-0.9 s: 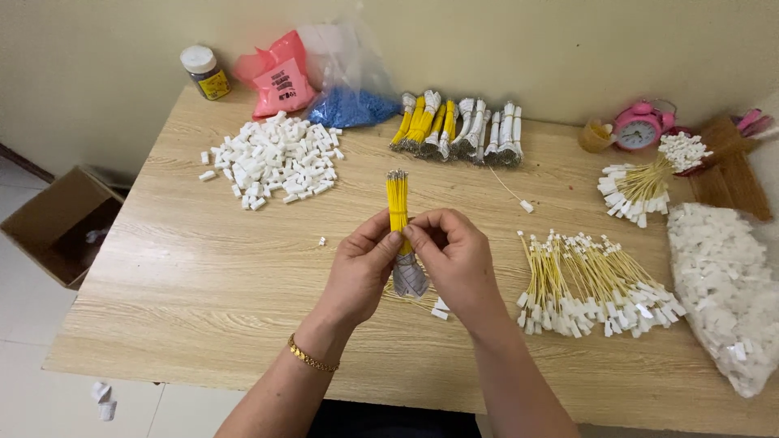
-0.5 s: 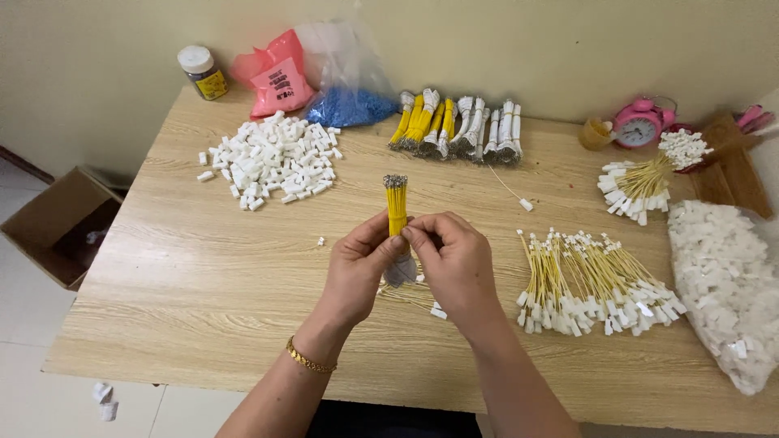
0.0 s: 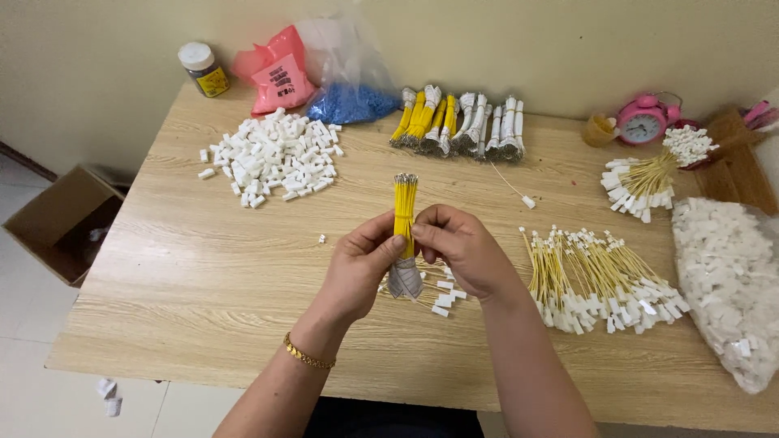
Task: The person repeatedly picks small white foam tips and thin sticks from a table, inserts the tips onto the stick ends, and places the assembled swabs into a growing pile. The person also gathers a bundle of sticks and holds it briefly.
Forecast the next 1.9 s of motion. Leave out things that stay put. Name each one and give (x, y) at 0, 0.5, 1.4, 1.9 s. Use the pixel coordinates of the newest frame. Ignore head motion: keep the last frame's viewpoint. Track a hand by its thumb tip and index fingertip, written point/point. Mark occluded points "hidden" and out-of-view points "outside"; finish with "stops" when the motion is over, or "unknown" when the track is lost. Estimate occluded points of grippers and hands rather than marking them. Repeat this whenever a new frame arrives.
left hand: (404, 239)/(404, 210) (406, 237)/(405, 209) (403, 226)/(399, 200) (400, 216)/(394, 192)

